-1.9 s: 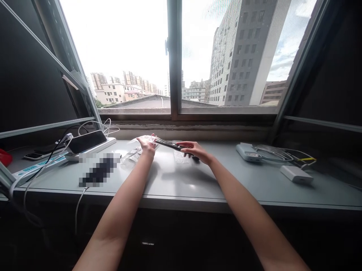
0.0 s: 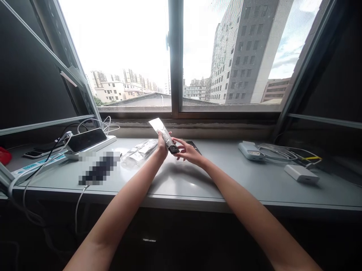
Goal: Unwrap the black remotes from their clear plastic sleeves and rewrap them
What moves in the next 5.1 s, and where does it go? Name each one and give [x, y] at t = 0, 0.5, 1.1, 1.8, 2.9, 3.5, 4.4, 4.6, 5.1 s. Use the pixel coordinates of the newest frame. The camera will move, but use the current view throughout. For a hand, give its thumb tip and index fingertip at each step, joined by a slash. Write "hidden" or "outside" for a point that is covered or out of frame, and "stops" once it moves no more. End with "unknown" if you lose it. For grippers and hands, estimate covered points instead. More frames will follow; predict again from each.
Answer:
black remote control: [168, 142] [174, 137] [182, 135] [175, 137] [169, 151] [167, 150] [164, 149] [163, 149] hidden
clear plastic sleeve: [162, 132] [170, 131] [182, 130] [174, 133] [169, 150] [166, 150] [163, 151] [162, 150] hidden
clear plastic sleeve: [182, 155] [182, 155] [182, 155] [182, 155] [182, 155] [182, 155] [182, 155] [177, 150] [179, 144]
left hand: [157, 130]/[172, 131] [168, 130]/[180, 132] [180, 131]/[192, 136] [164, 127]/[180, 127] [169, 146]/[169, 145] unknown
right hand: [173, 156]/[172, 139] [176, 147]/[181, 134] [182, 144]/[185, 129] [182, 146]/[178, 134] [178, 155]/[172, 156] [176, 155]/[172, 152] [180, 163]/[178, 162] [182, 160]/[179, 162] [188, 143]/[185, 144]

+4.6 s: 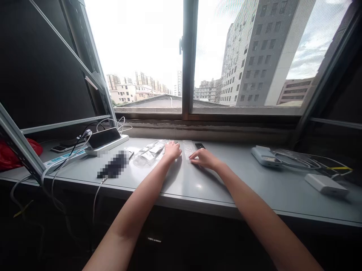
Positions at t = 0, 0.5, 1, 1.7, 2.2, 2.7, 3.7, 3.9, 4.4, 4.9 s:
black remote control: [201, 148] [201, 148] [201, 148] [201, 148] [201, 148] [201, 148] [201, 148] [201, 148] [201, 149] [195, 143]
clear plastic sleeve: [189, 151] [190, 146] [178, 137] [176, 140] [179, 139] [181, 136] [181, 134] [178, 135] [167, 136] [163, 137]
left hand: [180, 150]/[179, 148] [184, 140]/[186, 147] [172, 131]/[188, 132] [165, 131]/[183, 131] [172, 130]/[188, 130] [172, 130]/[187, 130] [173, 130]/[187, 131] [170, 131]/[183, 132] [159, 134]/[172, 131] [152, 132]/[164, 130]
right hand: [192, 161]/[188, 163] [198, 145]/[194, 145] [188, 148]/[186, 150] [188, 154]/[178, 142] [195, 149]/[183, 135] [193, 148]/[184, 143] [192, 148]/[184, 140] [188, 151]/[182, 142] [204, 156]/[205, 151] [197, 148]/[197, 143]

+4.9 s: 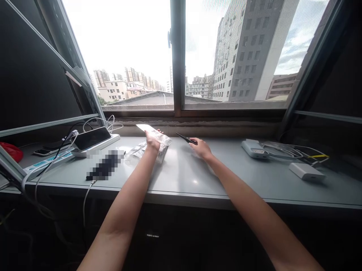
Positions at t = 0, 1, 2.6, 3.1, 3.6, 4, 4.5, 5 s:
black remote control: [188, 139] [176, 145] [170, 145] [169, 144] [177, 133] [190, 122] [188, 133] [173, 149]
clear plastic sleeve: [154, 135] [145, 138] hidden hidden [174, 127] [191, 119] [190, 128] [173, 152]
left hand: [144, 131]/[156, 127] [136, 137]/[146, 129] unknown
right hand: [190, 144]/[189, 140] [187, 151]/[180, 144] [175, 159]/[170, 143] [175, 156]/[171, 143] [182, 142]/[184, 130] [187, 141]/[184, 126] [187, 140]/[185, 131] [179, 155]/[174, 153]

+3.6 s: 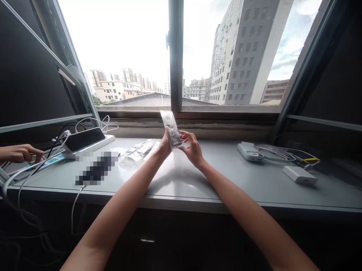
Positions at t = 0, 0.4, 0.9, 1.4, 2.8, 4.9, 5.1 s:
black remote control: [174, 135] [187, 125] [185, 135] [170, 152] [168, 151] [175, 151] [167, 143]
clear plastic sleeve: [171, 129] [187, 122] [186, 130] [170, 154] [165, 155] [171, 157] [167, 145]
left hand: [166, 127]/[179, 129] [180, 130]/[189, 134] [183, 134]/[186, 137] [168, 140]/[169, 142] [172, 148]/[169, 142] [182, 148]/[176, 150] [167, 135]/[171, 136]
right hand: [178, 144]/[181, 132] [183, 143]/[181, 128] [184, 142]/[182, 133] [175, 157]/[170, 155] [176, 152]/[169, 151] [189, 142]/[184, 138] [182, 137]/[177, 137]

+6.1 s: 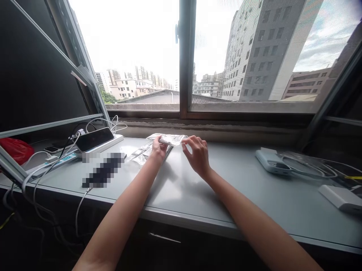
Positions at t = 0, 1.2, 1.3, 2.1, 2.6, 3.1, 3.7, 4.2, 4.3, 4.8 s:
black remote control: [166, 140] [165, 141] [165, 141] [165, 141] [166, 142] [164, 140] [167, 142] [168, 142] [171, 142] [176, 144]
right hand: [185, 143]/[182, 144] [187, 142]/[184, 144] [186, 143]/[183, 145] [186, 144]/[183, 145] [182, 146]/[180, 146] [181, 146]/[182, 146] [182, 146]/[183, 148] [184, 148]/[186, 152] stops

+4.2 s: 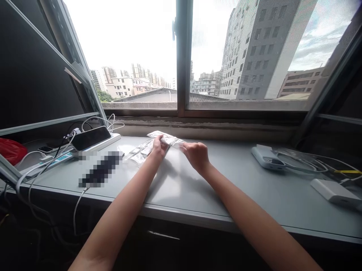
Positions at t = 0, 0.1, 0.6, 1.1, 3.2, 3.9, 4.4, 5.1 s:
black remote control: [166, 140] [169, 140] [173, 142] [173, 146] [206, 189] [209, 160] [202, 156] [204, 157]
clear plastic sleeve: [166, 139] [168, 138] [172, 140] [173, 143] [177, 152] [180, 159] [182, 159] [186, 161]
right hand: [182, 146]/[184, 151] [183, 146]/[184, 149] [186, 145]/[185, 151] [179, 151]/[184, 158] [234, 215]/[218, 222] [220, 172]/[217, 173] [203, 146]/[203, 146] [200, 152]/[199, 149]

